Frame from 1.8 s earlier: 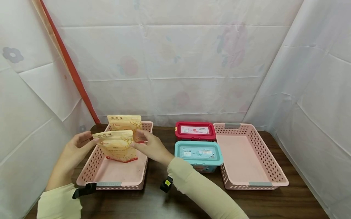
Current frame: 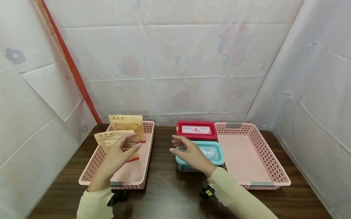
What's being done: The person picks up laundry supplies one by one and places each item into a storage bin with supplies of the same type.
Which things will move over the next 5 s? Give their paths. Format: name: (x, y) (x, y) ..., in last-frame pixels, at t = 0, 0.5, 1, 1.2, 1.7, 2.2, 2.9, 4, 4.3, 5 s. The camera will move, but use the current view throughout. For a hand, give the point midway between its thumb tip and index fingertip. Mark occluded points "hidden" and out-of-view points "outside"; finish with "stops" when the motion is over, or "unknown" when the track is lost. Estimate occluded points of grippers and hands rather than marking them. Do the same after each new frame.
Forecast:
light blue laundry pod box: (201, 155) (201, 155) (201, 155) (201, 155) (201, 155) (201, 155) (200, 156) (199, 156) (200, 156) (193, 157)
left hand: (135, 140) (152, 147) (166, 151) (170, 150) (175, 148) (175, 146) (174, 148) (174, 149) (175, 149) (169, 151)
right hand: (166, 143) (182, 145) (192, 148) (197, 148) (211, 149) (218, 147) (216, 149) (215, 151) (214, 151) (208, 152)

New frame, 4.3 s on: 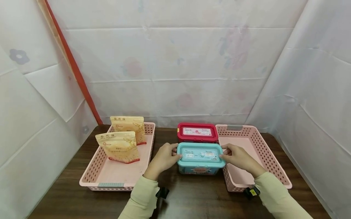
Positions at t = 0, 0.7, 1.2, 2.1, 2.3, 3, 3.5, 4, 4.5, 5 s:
light blue laundry pod box: (201, 158) (194, 159) (189, 159) (186, 160) stops
left hand: (176, 151) (170, 152) (164, 153) (160, 155) stops
right hand: (215, 153) (210, 154) (205, 155) (201, 156) stops

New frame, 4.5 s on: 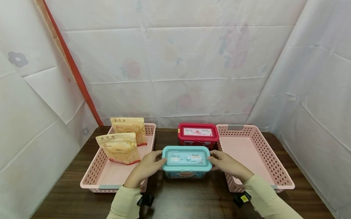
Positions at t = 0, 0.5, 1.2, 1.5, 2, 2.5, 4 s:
light blue laundry pod box: (187, 161) (187, 161) (188, 155) (189, 153) (193, 149) (196, 148) (224, 142)
left hand: (161, 156) (160, 155) (160, 148) (159, 145) (160, 142) (162, 142) (192, 137)
right hand: (203, 156) (203, 157) (206, 149) (208, 146) (213, 143) (216, 143) (246, 142)

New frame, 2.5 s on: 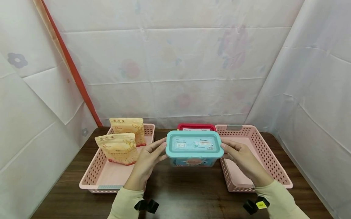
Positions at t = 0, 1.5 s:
light blue laundry pod box: (195, 148) (222, 142)
left hand: (162, 142) (191, 137)
right hand: (215, 142) (244, 142)

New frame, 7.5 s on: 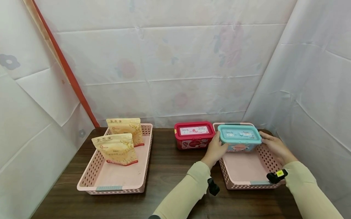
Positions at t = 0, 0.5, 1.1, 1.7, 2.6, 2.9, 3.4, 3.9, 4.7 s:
left hand: (219, 136) (219, 136) (220, 135) (218, 131) (183, 121) (178, 120) (172, 121) (170, 122) (172, 128)
right hand: (258, 134) (257, 135) (258, 133) (256, 128) (226, 125) (220, 124) (210, 123) (206, 122) (207, 126)

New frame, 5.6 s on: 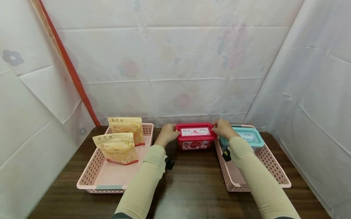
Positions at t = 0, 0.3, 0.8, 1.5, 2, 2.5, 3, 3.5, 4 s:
red laundry pod box: (195, 136) (195, 136) (192, 139) (188, 143) (186, 146) (185, 149) (184, 154) (185, 157) (185, 157)
left hand: (175, 130) (174, 131) (171, 135) (166, 137) (163, 138) (161, 143) (160, 148) (160, 151) (160, 151)
right hand: (208, 127) (208, 128) (206, 131) (202, 136) (200, 139) (199, 142) (200, 147) (200, 150) (201, 151)

